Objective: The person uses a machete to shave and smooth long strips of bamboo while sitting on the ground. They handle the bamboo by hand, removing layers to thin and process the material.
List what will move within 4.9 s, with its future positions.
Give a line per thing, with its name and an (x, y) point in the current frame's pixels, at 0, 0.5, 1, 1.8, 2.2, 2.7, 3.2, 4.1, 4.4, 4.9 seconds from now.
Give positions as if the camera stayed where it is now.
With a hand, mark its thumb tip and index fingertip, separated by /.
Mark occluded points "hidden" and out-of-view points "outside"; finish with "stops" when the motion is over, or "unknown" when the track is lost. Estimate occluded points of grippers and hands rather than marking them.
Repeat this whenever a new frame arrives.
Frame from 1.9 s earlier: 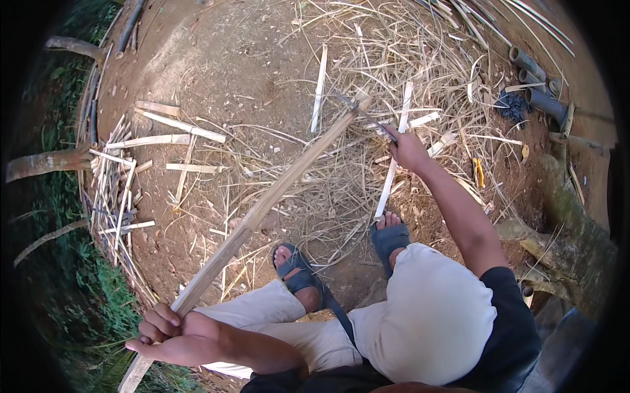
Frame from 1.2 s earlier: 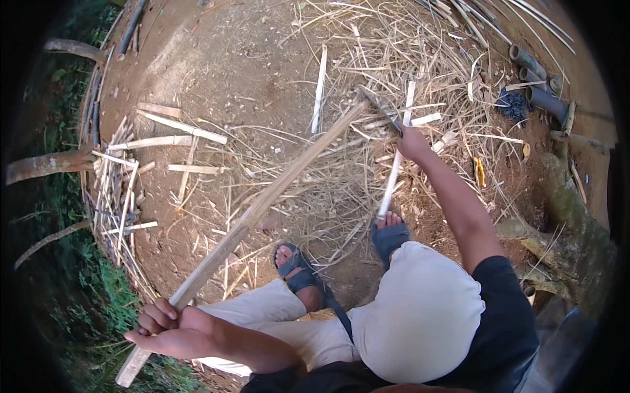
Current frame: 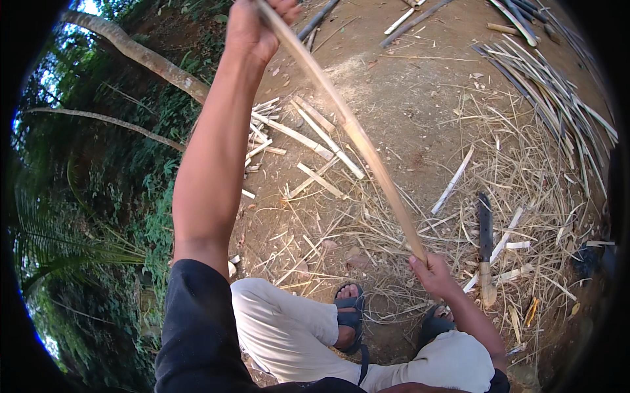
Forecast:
machete with wooden handle: (485, 244) (485, 244) (485, 244) (472, 245) (430, 287) (419, 300) (444, 275) (432, 285) (429, 285) (476, 248)
long dark-backed bamboo strip: (352, 128) (427, 156) (423, 194) (409, 280) (404, 305) (419, 294) (413, 309) (407, 313) (404, 315) (401, 318)
left hand: outside (426, 169)/(435, 190) (409, 195)/(425, 214) (403, 290)/(399, 299) (389, 320)/(384, 330) (374, 337)/(367, 349) (387, 338)/(380, 349) (368, 348)/(361, 360) (362, 353)/(355, 364) (361, 347)/(353, 359)
right hand: (411, 262)/(410, 265) (407, 245)/(415, 232) (461, 250)/(464, 246) (462, 289)/(472, 287) (443, 315)/(455, 304) (443, 317)/(448, 305) (459, 308)/(465, 300) (459, 294)/(462, 287) (454, 306)/(456, 299) (485, 275)/(490, 274)

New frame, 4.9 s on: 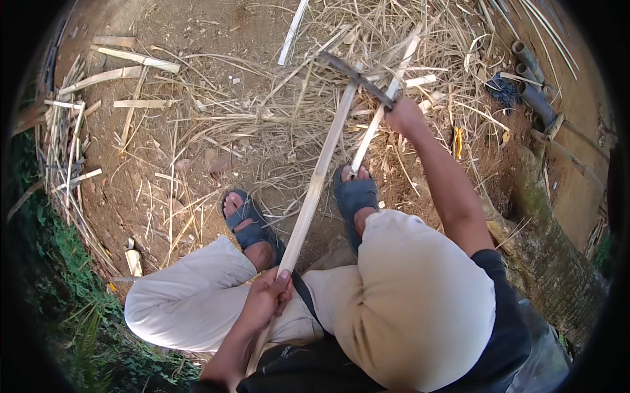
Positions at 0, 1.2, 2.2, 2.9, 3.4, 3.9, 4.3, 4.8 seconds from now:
machete with wooden handle: (366, 84) (375, 76) (343, 156) (366, 84) (365, 87) (370, 87) (355, 110) (315, 197)
long dark-backed bamboo strip: (308, 208) (321, 195) (327, 187) (308, 197) (204, 198) (222, 172) (297, 171) (316, 159)
left hand: (286, 269)/(288, 286) (294, 276)/(297, 293) (307, 287)/(300, 294) (287, 293)/(285, 301) (211, 250)/(232, 271) (208, 243)/(241, 266) (278, 207)/(307, 237) (302, 207)/(310, 225)
right hand: (390, 112)/(395, 109) (393, 103)/(401, 107) (382, 154)/(382, 146) (383, 113)/(393, 111) (381, 116)/(390, 112) (384, 116)/(392, 113) (381, 141)/(386, 137) (350, 196)/(353, 183)

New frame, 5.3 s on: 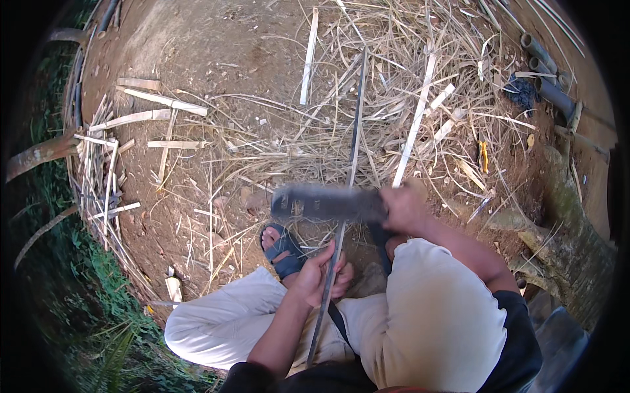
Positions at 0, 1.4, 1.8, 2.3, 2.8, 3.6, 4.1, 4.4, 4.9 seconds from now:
machete with wooden handle: (345, 204) (364, 165) (369, 145) (356, 137) (358, 134) (404, 185) stops
long dark-backed bamboo strip: (343, 224) (347, 212) (343, 219) (338, 219) (342, 230) (194, 213) (267, 12) hidden hidden
left hand: (332, 240)/(344, 265) (341, 248)/(343, 274) (338, 258)/(339, 282) (334, 274)/(331, 292) (317, 310)/(313, 327) (192, 219)/(217, 245) (149, 259)/(196, 144) outside (469, 379)/(467, 363)
right hand: (383, 212)/(386, 199) (394, 179)/(402, 167) (398, 163)/(406, 151) (388, 158)/(393, 150) (389, 143)/(393, 136) (392, 131)/(383, 133) (361, 322)/(345, 308) unknown

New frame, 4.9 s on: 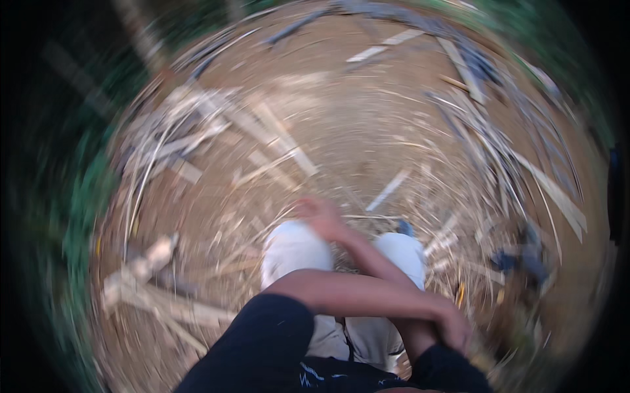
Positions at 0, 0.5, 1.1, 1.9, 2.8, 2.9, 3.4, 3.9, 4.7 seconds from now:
pale bamboo strip with node: (188, 142) (188, 142) (188, 142) (188, 142) (173, 151) (172, 153) (183, 173) (179, 188) (174, 191)
left hand: (457, 359)/(450, 359) (449, 327)/(439, 321) (398, 234)/(388, 233) (263, 126)/(260, 126) (190, 236)/(187, 239) (197, 233)/(193, 237) (209, 233)/(205, 239) (210, 224)/(213, 233) (199, 214)/(208, 218)
right hand: (297, 220)/(295, 214) (315, 206)/(307, 217) (297, 245)/(303, 245) (287, 195)/(291, 196) (215, 141)/(219, 136) (209, 146)/(216, 144) (202, 177)/(210, 182) (195, 198)/(202, 208) (184, 161)/(187, 151)

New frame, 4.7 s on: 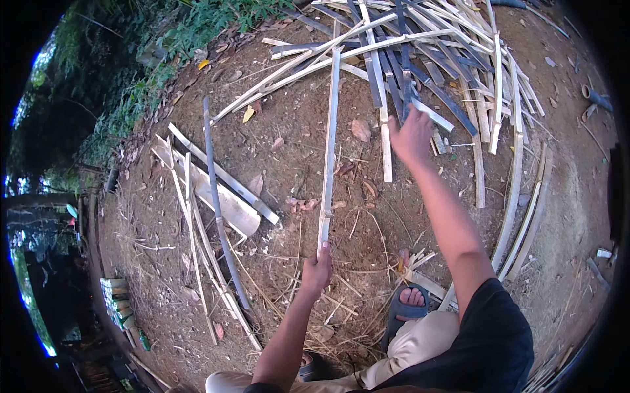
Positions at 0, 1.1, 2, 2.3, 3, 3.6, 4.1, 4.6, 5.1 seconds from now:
pale bamboo strip with node: (330, 152) (296, 176) (227, 208) (198, 186) hidden hidden hidden hidden outside
bunch of three dark bamboo strips: (391, 64) (382, 55) outside outside hidden hidden hidden outside (403, 243)
left hand: (326, 243)/(328, 265) (270, 293)/(269, 320) (275, 281)/(288, 309) (258, 282)/(280, 304) unknown
right hand: (393, 119)/(413, 107) (387, 83)/(384, 93) (442, 5)/(444, 5) unknown

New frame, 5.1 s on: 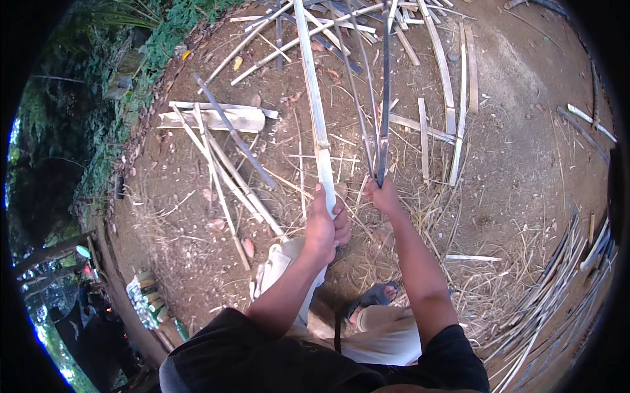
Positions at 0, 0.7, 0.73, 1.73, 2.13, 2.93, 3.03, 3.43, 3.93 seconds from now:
machete with wooden handle: (428, 308) (428, 308) (428, 308) (428, 308) (428, 308) (428, 308) (428, 308) (428, 308) (417, 297)
pale bamboo strip with node: (318, 118) (329, 185) (324, 185) (278, 166) (324, 137) (362, 296) (374, 301) (401, 327) (425, 321)
bunch of three dark bamboo strips: (372, 113) (370, 125) (369, 123) (376, 122) (346, 95) stops
left hand: (317, 190)/(335, 217) (325, 217)/(323, 239) (324, 216)/(323, 238) (278, 205)/(289, 236) (304, 194)/(310, 228) (210, 318)/(250, 265) (191, 315)/(230, 293) outside unknown
right hand: (369, 182)/(371, 187) (378, 214)/(377, 220) (379, 215)/(379, 221) (330, 205)/(337, 210) (388, 206)/(377, 198) (361, 270)/(344, 262) (344, 272)/(321, 260) (425, 316)/(422, 310) (388, 309)/(398, 313)

